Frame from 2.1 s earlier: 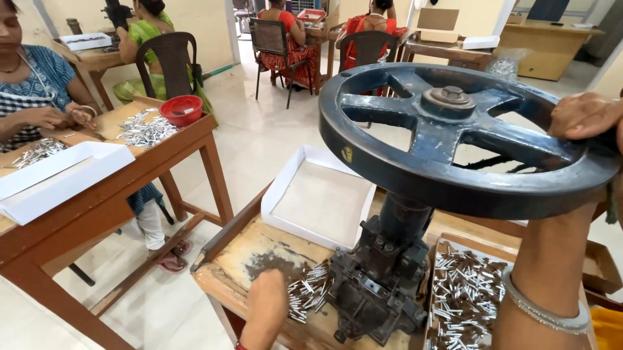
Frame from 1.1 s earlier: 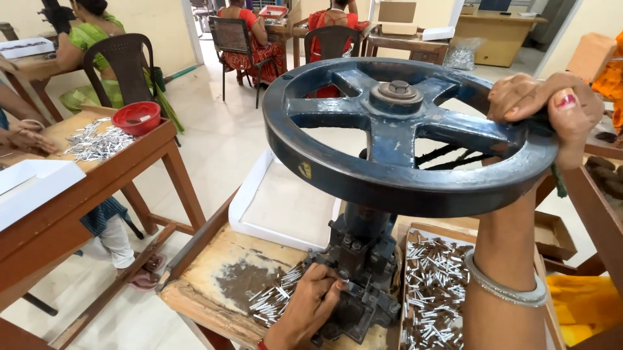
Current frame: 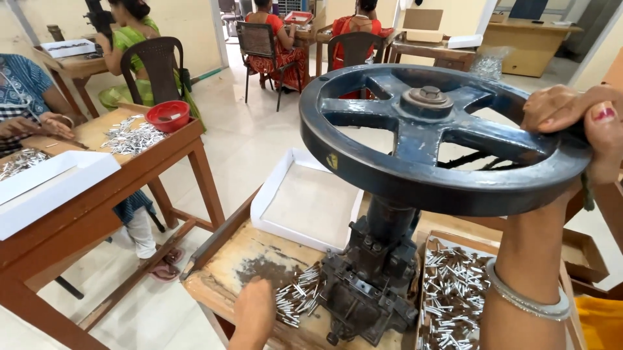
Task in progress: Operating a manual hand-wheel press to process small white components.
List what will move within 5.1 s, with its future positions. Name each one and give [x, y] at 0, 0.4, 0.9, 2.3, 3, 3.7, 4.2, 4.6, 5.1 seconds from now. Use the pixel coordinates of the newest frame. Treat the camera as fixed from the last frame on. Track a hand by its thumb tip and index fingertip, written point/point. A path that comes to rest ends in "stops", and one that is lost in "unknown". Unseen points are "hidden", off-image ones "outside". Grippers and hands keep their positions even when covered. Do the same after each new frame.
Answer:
small white pin component: hidden [339, 290] [357, 282] hidden hidden hidden hidden hidden hidden
left hand: [276, 290]/[274, 286] [333, 299]/[338, 289] [356, 290]/[357, 287] [371, 304]/[374, 297] [287, 285]/[287, 281] [355, 287]/[354, 287] [364, 294]/[361, 291] [392, 344]/[400, 334] [279, 295]/[277, 291]
right hand: [596, 111]/[551, 126] [584, 106]/[546, 128] [590, 114]/[549, 130] [589, 124]/[553, 141] [595, 114]/[557, 129] [589, 116]/[551, 133] [526, 162]/[500, 169] [533, 151]/[540, 134] [590, 122]/[548, 133]

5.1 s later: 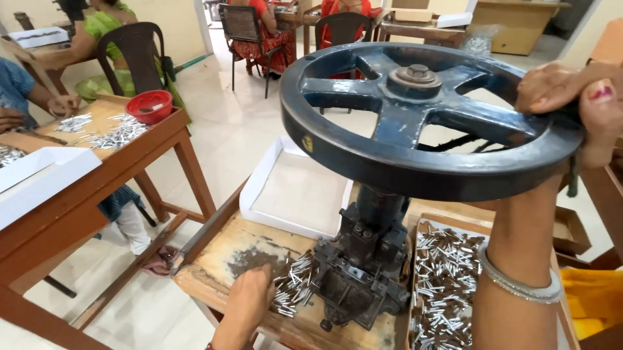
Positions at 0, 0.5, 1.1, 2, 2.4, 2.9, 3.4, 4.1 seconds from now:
left hand: [274, 286]/[272, 282] [352, 277]/[348, 274] [353, 279]/[355, 278] [266, 283]/[261, 281] [346, 282]/[348, 275] [346, 276]/[350, 277] [356, 287]/[357, 277] [263, 285]/[263, 289]
right hand: [588, 100]/[544, 113] [585, 86]/[545, 106] [469, 152]/[458, 163] [592, 91]/[544, 112] [580, 90]/[537, 106] [579, 95]/[541, 114] [567, 113]/[535, 122] [569, 117]/[546, 108]

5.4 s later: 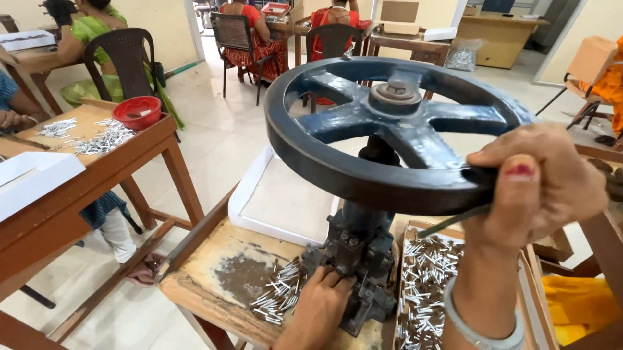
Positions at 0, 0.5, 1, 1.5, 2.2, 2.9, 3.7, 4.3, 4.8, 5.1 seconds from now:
blue metal press hand wheel: [394, 99] [404, 97] [397, 94] [397, 98] [398, 96] [395, 97] [394, 102] [407, 96] [396, 94] [392, 94]
small white pin component: hidden hidden hidden [321, 294] [294, 271] hidden hidden hidden hidden hidden
left hand: [346, 292]/[346, 286] [291, 300]/[291, 293] [265, 295]/[264, 290] [314, 295]/[323, 293] [294, 278]/[296, 273] [346, 289]/[339, 288] [347, 296]/[349, 284] [274, 301]/[273, 298] [301, 289]/[299, 285] [336, 292]/[337, 282]
right hand: [510, 153]/[485, 165] [542, 113]/[525, 129] [556, 111]/[522, 125] [560, 102]/[530, 124] [562, 104]/[527, 126] [558, 97]/[523, 111] [483, 160]/[467, 178] [539, 116]/[526, 127] [561, 100]/[523, 123] [556, 93]/[522, 117]

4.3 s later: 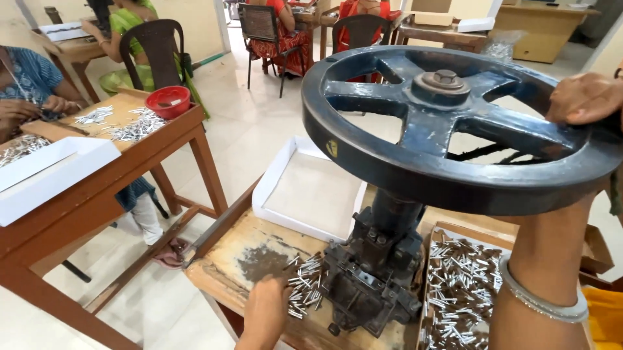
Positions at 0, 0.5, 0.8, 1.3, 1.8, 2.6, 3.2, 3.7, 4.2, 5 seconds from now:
blue metal press hand wheel: [440, 88] [431, 85] [426, 86] [434, 92] [427, 87] [431, 88] [425, 87] [434, 92] stops
left hand: [292, 288]/[291, 286] [319, 280]/[318, 275] [355, 284]/[356, 275] [359, 281]/[364, 282] [366, 287]/[369, 282] [314, 268]/[323, 253] [362, 280]/[355, 279] [360, 282]/[360, 284] [368, 289]/[369, 284] [289, 277]/[288, 275]
right hand: [588, 114]/[571, 125] [621, 95]/[572, 120] [617, 88]/[572, 113] [614, 116]/[573, 125] [617, 122]/[570, 130] outside/[579, 120] [615, 86]/[571, 115] [605, 137]/[564, 151] [620, 122]/[583, 135] [610, 101]/[577, 115]

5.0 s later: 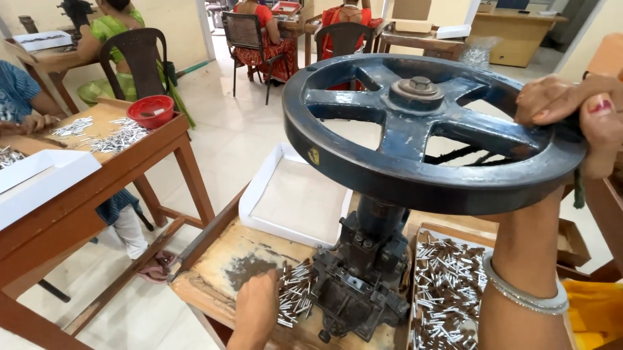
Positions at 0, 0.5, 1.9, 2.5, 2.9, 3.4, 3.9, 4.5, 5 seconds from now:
left hand: [282, 285]/[281, 283] [353, 285]/[348, 281] [279, 288]/[277, 287] [350, 285]/[347, 281] [352, 290]/[357, 283] [351, 285]/[358, 281] [358, 291]/[355, 288] [281, 273]/[281, 272] [270, 265]/[270, 264]
right hand: [582, 104]/[553, 118] [587, 91]/[547, 109] [561, 116]/[544, 128] [592, 95]/[545, 119] [606, 113]/[556, 128] [579, 116]/[552, 125] [543, 160]/[518, 156] [584, 109]/[543, 118] [592, 108]/[548, 130]

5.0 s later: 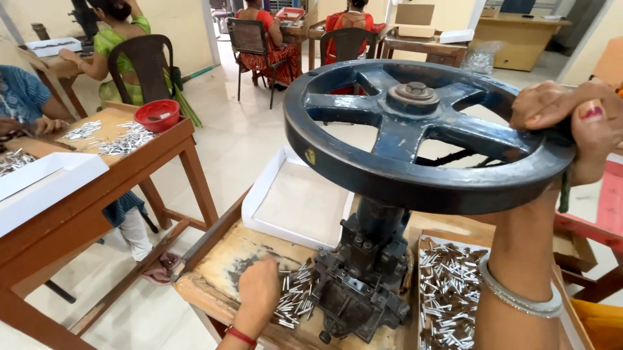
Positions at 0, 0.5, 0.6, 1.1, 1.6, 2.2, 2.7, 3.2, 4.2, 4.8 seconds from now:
blue metal press hand wheel: [413, 99] [409, 101] [409, 104] [416, 111] [415, 104] [420, 108] [405, 105] [406, 117] [415, 104] [409, 104]
left hand: [273, 269]/[273, 268] [353, 289]/[351, 286] [354, 287]/[349, 287] [353, 289]/[355, 290] [394, 341]/[395, 335] [289, 281]/[298, 259] [350, 292]/[346, 288] [348, 297]/[349, 297] [277, 287]/[276, 287] [341, 297]/[344, 286]
right hand: [583, 116]/[543, 137] [582, 111]/[544, 127] [579, 108]/[540, 128] [434, 167]/[433, 185] [540, 145]/[547, 140] [559, 155]/[546, 149] [576, 108]/[537, 119] [527, 165]/[493, 180] [545, 133]/[532, 134] [580, 104]/[537, 122]

